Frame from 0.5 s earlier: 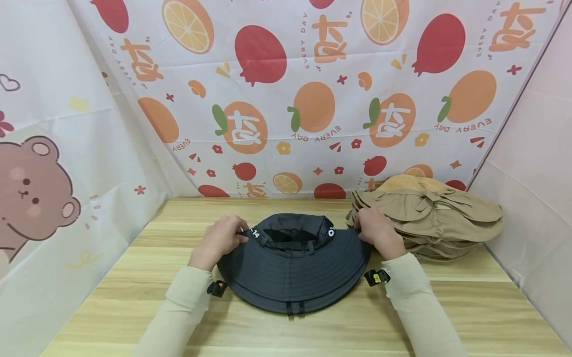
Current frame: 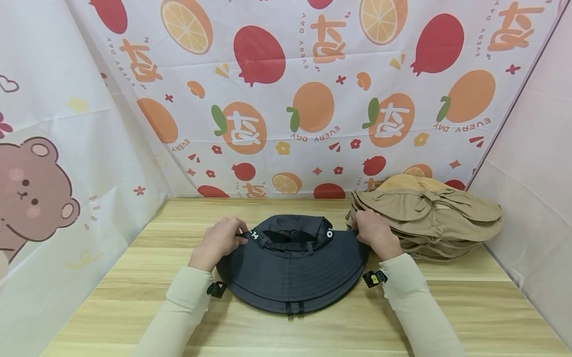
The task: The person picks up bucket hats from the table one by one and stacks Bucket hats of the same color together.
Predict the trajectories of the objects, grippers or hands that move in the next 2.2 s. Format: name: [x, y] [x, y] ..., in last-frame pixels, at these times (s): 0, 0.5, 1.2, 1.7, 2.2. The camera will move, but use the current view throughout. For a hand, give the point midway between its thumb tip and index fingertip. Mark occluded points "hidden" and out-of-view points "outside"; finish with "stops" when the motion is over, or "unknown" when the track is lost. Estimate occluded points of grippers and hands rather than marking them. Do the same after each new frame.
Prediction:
right hand: [342, 234] [341, 237] [320, 256] [317, 261] [314, 261]

